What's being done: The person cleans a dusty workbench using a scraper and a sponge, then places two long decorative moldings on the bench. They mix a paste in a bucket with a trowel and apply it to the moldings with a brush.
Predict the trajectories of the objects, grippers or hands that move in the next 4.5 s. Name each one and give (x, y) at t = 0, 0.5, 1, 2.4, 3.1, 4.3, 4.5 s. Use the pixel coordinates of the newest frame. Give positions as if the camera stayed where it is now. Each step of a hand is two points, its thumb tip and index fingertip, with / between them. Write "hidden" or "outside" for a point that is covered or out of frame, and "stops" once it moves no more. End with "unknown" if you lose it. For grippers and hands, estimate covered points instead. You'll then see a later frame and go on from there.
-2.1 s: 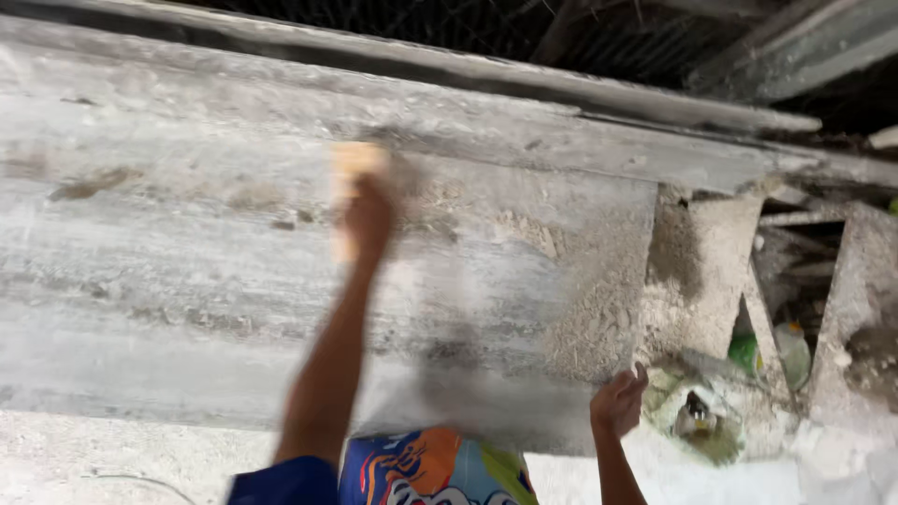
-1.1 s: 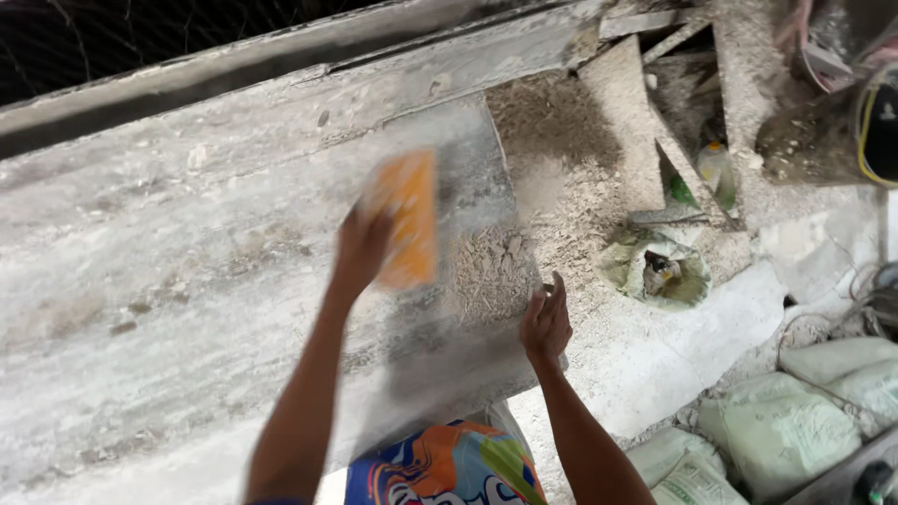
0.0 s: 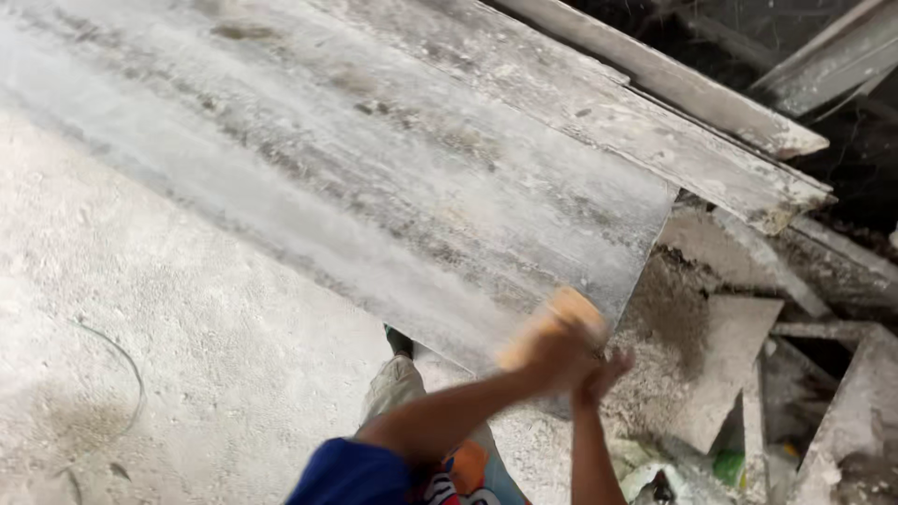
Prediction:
orange plastic scraper: (554, 330) (490, 314) (188, 361) outside outside outside outside
left hand: (571, 330)/(564, 320) (490, 293)/(495, 287) (193, 348)/(212, 338) outside outside outside outside
right hand: (620, 346)/(627, 344) (645, 362)/(630, 355) (288, 253)/(282, 262) outside outside outside outside

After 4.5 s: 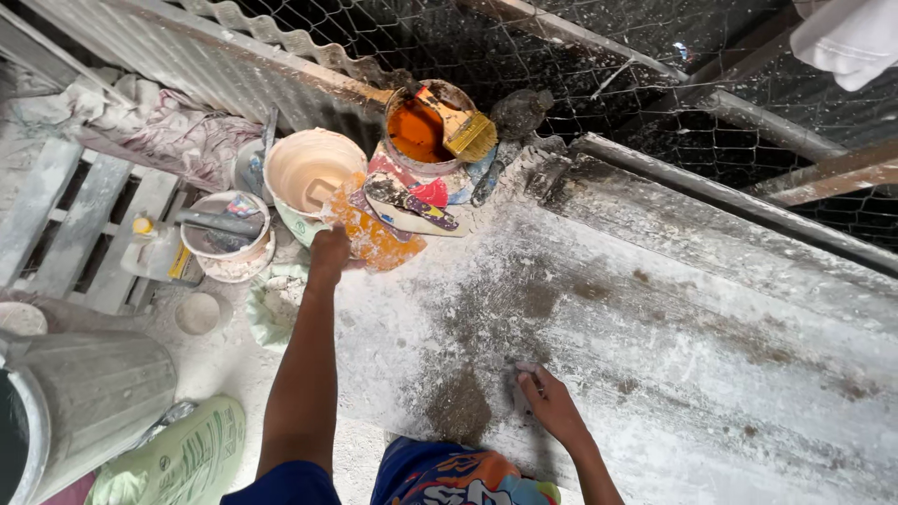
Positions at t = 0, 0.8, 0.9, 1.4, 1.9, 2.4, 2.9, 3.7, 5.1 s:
orange plastic scraper: (372, 229) (361, 198) stops
long plain brown molding: (730, 245) (730, 245) (730, 245) (730, 245) outside outside outside outside outside
left hand: (344, 221)/(348, 232) (369, 225)/(367, 228) (428, 252)/(426, 243) (599, 237)/(620, 213) (609, 193)/(624, 172) (584, 255)/(590, 253) (555, 437)/(560, 431) (447, 421)/(436, 419) (523, 477)/(518, 459)
right hand: (521, 376)/(517, 368) (529, 384)/(526, 393) (534, 375)/(526, 384) (642, 389)/(604, 364) (615, 445)/(589, 425) (640, 459)/(619, 438) (756, 478)/(734, 457) (687, 499)/(662, 493) (661, 497)/outside

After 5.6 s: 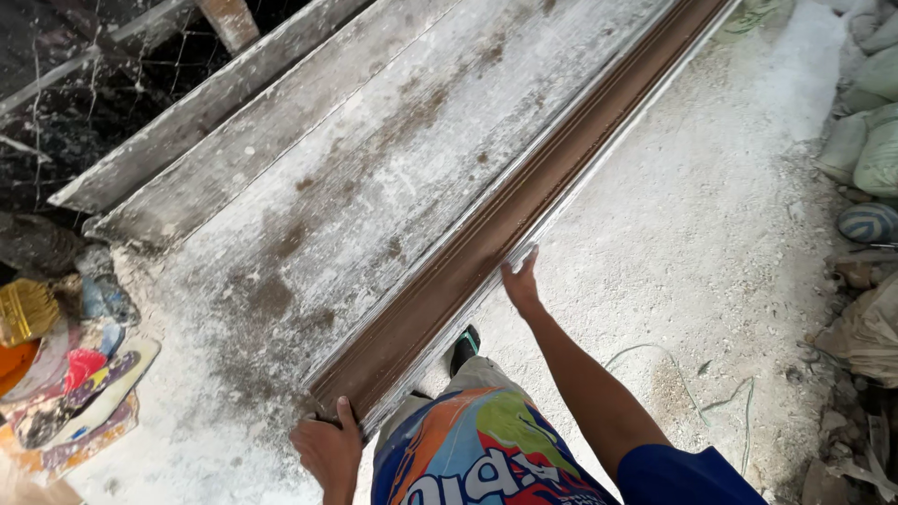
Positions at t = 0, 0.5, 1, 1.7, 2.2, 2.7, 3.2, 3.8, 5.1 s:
long plain brown molding: (512, 210) (522, 205) (521, 206) (523, 204) (529, 193) (527, 196) (530, 202) (587, 132) (587, 132)
long ornate brown molding: (274, 119) (274, 119) (274, 119) (274, 119) (274, 119) (274, 119) (274, 119) (274, 119) (448, 138)
left hand: (345, 396)/(318, 409) (352, 389)/(339, 413) (354, 388)/(344, 416) (352, 390)/(343, 418) (354, 389)/(347, 420) (351, 390)/(345, 421) (321, 379)/(322, 402) (243, 179)/(203, 154) (344, 302)/(339, 301)
right hand: (499, 258)/(538, 240) (507, 246)/(539, 228) (508, 243)/(536, 228) (508, 248)/(533, 236) (505, 251)/(528, 237) (504, 254)/(525, 245) (529, 248)/(542, 236) (485, 146)/(483, 150) (482, 83)/(492, 95)

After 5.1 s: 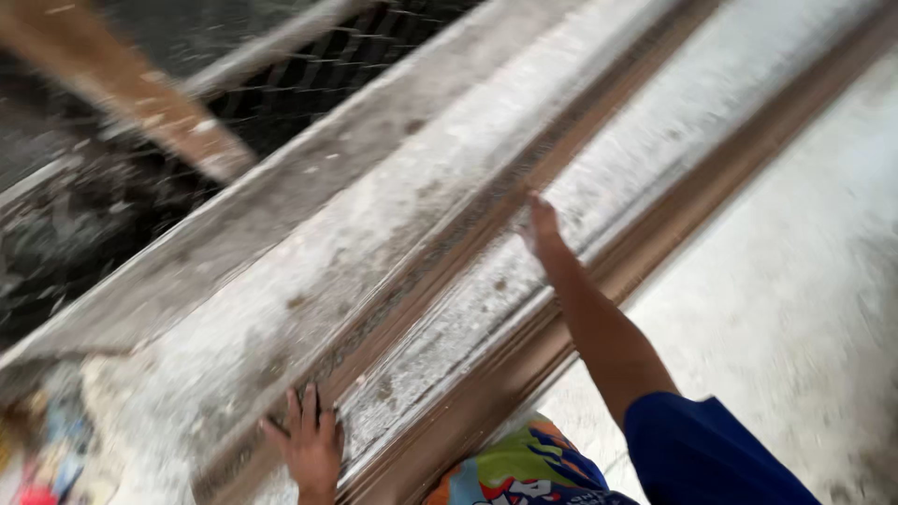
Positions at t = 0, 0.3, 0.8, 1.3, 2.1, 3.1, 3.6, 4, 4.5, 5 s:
long ornate brown molding: (470, 238) (475, 249) (473, 244) (473, 237) (468, 254) (444, 270) (429, 289) (358, 340) stops
left hand: (332, 418)/(325, 420) (313, 451)/(293, 453) (295, 446)/(277, 443) (324, 415)/(307, 414) (329, 417)/(334, 409) (210, 457)/(209, 472) (225, 445)/(209, 459) (238, 480)/(222, 474) outside outside
right hand: (516, 183)/(528, 187) (517, 237)/(525, 248) (513, 223)/(520, 232) (538, 207)/(538, 218) (537, 226)/(532, 233) (544, 215)/(565, 192) (485, 264)/(506, 241) (389, 358)/(413, 332) (244, 497)/(242, 491) outside

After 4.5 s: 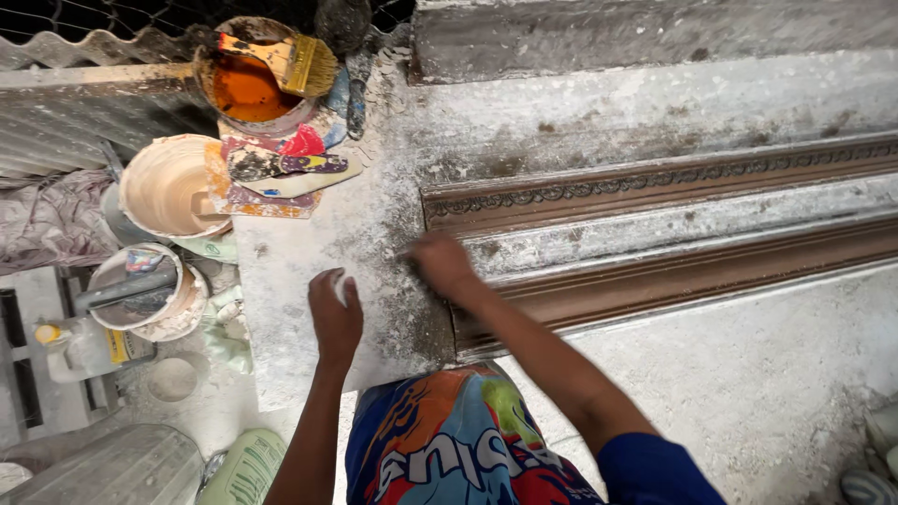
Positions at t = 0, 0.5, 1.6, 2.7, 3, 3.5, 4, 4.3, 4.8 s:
plaster-coated mixing bucket: (174, 189) (174, 189) (181, 196) (261, 289) (280, 283) (280, 292) (275, 301) stops
small black rectangular container: (208, 206) (208, 206) (208, 206) (208, 206) (208, 206) (208, 206) (317, 263) (317, 254) (332, 249)
left hand: (350, 280)/(339, 269) (316, 305)/(306, 279) (221, 218)/(214, 229) (284, 359)/(272, 358) (245, 364)/(216, 372) (201, 316)/(171, 303) (206, 319)/(148, 304) (234, 306)/(202, 271) (254, 267)/(235, 257)
right hand: (418, 257)/(415, 252) (297, 303)/(287, 305) (350, 277)/(349, 276) (331, 239)/(324, 220) (343, 236)/(334, 218) (304, 279)/(289, 254) (300, 317)/(274, 258) (276, 269)/(281, 229) (293, 255)/(323, 229)

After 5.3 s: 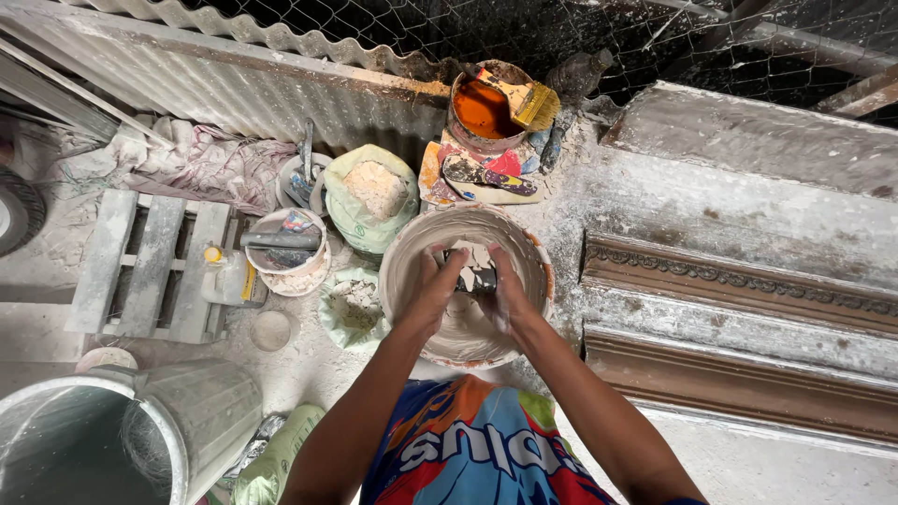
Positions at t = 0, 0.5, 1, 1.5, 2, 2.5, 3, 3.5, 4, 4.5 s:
plaster-coated mixing bucket: (466, 285) (466, 285) (466, 285) (466, 285) (466, 285) (466, 285) (464, 284) (514, 311) (541, 315) (501, 298)
small black rectangular container: (470, 268) (469, 258) (466, 268) (449, 271) (468, 268) (472, 272) (375, 316) (447, 213) (510, 174) (499, 166)
left hand: (464, 252)/(445, 242) (485, 276)/(437, 242) (454, 247)/(444, 242) (404, 237)/(426, 241) (424, 256)/(425, 266) (455, 282)/(429, 237) (377, 303)/(377, 298) (417, 190)/(420, 193) (483, 146)/(503, 164) (438, 185)/(448, 188)
right hand: (495, 246)/(472, 249) (497, 248)/(464, 269) (479, 264)/(479, 232) (471, 254)/(479, 250) (496, 268)/(493, 243) (481, 264)/(486, 232) (527, 272)/(542, 244) (586, 315)/(582, 310) (615, 327)/(610, 313) (573, 296)/(568, 283)

